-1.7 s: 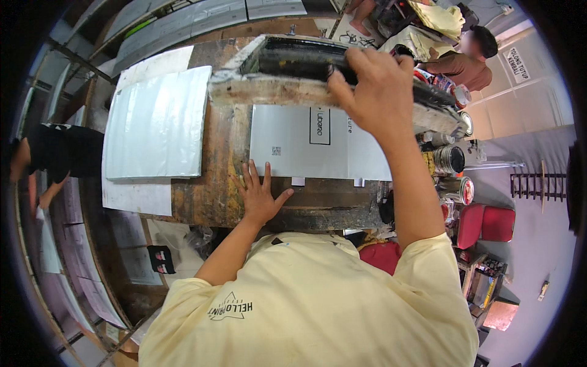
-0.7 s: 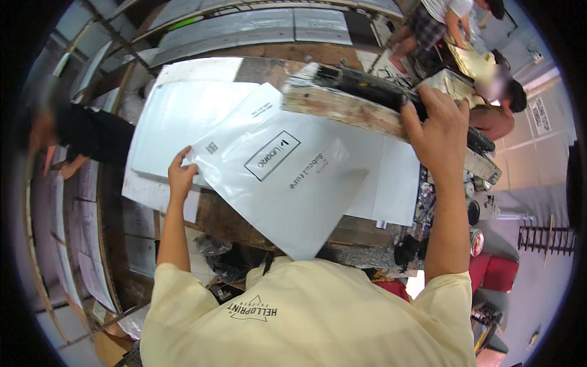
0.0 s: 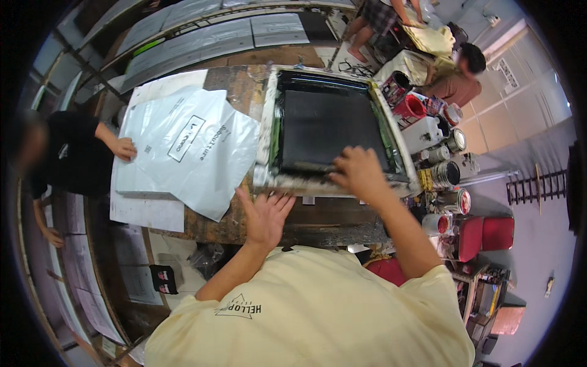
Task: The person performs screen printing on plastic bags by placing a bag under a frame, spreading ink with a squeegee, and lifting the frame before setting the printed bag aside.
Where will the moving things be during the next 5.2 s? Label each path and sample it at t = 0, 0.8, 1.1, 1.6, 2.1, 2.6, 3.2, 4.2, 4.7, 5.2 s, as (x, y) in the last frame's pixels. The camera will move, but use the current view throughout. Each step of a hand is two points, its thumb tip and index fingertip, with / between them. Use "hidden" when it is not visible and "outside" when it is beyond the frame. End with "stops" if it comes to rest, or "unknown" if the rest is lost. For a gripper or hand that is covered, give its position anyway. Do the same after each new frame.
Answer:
wooden screen printing frame: (330, 130) (321, 148) (322, 145) (341, 127) (340, 85) (339, 67) (341, 92) (323, 142) (321, 142) (327, 137)
black ink-covered squeegee: (339, 171) (324, 99) (325, 111) (348, 155) (363, 73) (362, 54) (362, 81) (327, 187) (325, 98) (332, 167)
white plastic bag: (352, 147) (352, 147) (352, 147) (352, 147) (352, 147) (335, 130) (221, 150) (189, 161) stops
left hand: (236, 189)/(275, 183) (243, 202)/(258, 216) (240, 203)/(258, 213) (228, 175)/(269, 169) (303, 213)/(276, 189) (285, 168)/(282, 149) (154, 172)/(146, 159) (243, 199)/(268, 206) (243, 202)/(264, 209) (243, 196)/(272, 202)
right hand: (332, 176)/(338, 159) (311, 100)/(316, 95) (312, 113)/(317, 108) (333, 159)/(346, 146) (348, 75)/(364, 70) (352, 54)/(365, 49) (354, 83)/(367, 79) (315, 196)/(316, 179) (310, 101)/(314, 97) (316, 171)/(323, 160)

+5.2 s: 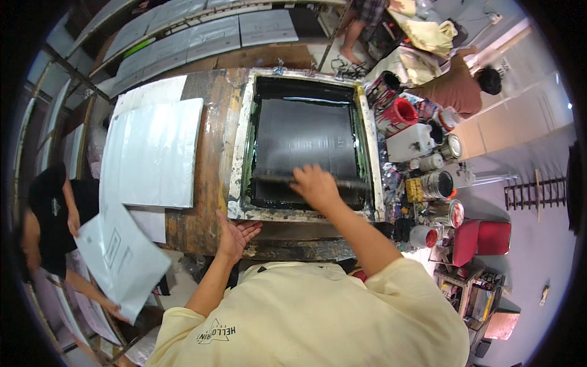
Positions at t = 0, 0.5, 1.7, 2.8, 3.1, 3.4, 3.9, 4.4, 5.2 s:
wooden screen printing frame: (305, 147) (312, 127) (294, 92) (304, 152) (302, 153) (302, 152) (306, 150) (298, 117) (285, 83)
black ink-covered squeegee: (310, 180) (333, 127) (316, 78) (304, 167) (303, 106) (306, 112) (313, 198) (327, 105) (324, 62)
white plastic bag: (299, 178) (299, 178) (222, 169) (180, 131) (180, 131) (180, 131) (180, 131) (180, 131) hidden
white plastic bag: hidden hidden (306, 169) (306, 169) (306, 169) (306, 169) (306, 169) (306, 169) (270, 179)
left hand: (216, 211)/(249, 215) (263, 201)/(251, 177) (151, 185)/(144, 168) (221, 210)/(246, 217) (219, 214)/(241, 219) (217, 218)/(240, 222) (200, 205)/(244, 203) (280, 221)/(255, 197) (190, 190)/(179, 173)
right hand: (292, 184)/(299, 172) (298, 129)/(318, 118) (307, 83)/(329, 71) (290, 175)/(290, 159) (287, 111)/(293, 105) (290, 117)/(296, 110) (297, 197)/(306, 185) (301, 108)/(321, 97) (307, 70)/(328, 60)

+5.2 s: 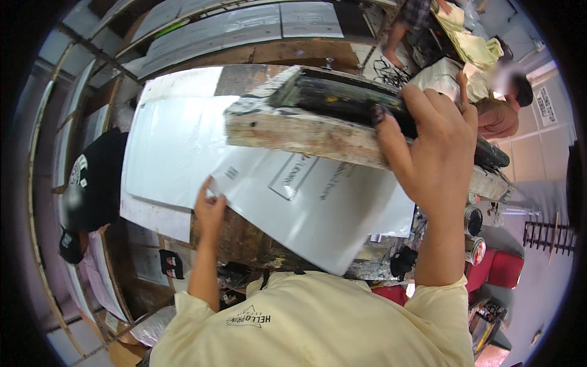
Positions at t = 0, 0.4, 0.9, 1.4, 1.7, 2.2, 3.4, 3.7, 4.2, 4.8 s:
wooden screen printing frame: (353, 128) (363, 150) (347, 174) (342, 164) (342, 165) (347, 167) (359, 117) (349, 126) (356, 147) (340, 169)
black ink-covered squeegee: (404, 112) (398, 142) (343, 231) (343, 171) (353, 114) (348, 203) (406, 95) (396, 106) (390, 138) (342, 228)
white plastic bag: (307, 197) (214, 155) (201, 153) (201, 153) (201, 153) (201, 153) hidden hidden hidden hidden
white plastic bag: (394, 213) (394, 213) hidden hidden hidden hidden (351, 189) (291, 182) (193, 178) (186, 175)
left hand: (220, 196)/(210, 176) (149, 140)/(142, 124) (243, 222)/(285, 225) (250, 222)/(276, 228) (248, 227)/(271, 232) (247, 225)/(282, 228) (294, 206)/(287, 192) (202, 195)/(193, 178) (134, 148)/(133, 129) (242, 216)/(279, 220)
right hand: (383, 118)/(407, 108) (378, 145)/(400, 126) (328, 234)/(335, 222) (328, 176)/(330, 160) (334, 115)/(339, 109) (328, 202)/(337, 192) (397, 99)/(408, 82) (397, 116)/(412, 102) (393, 149)/(405, 121) (329, 236)/(336, 224)

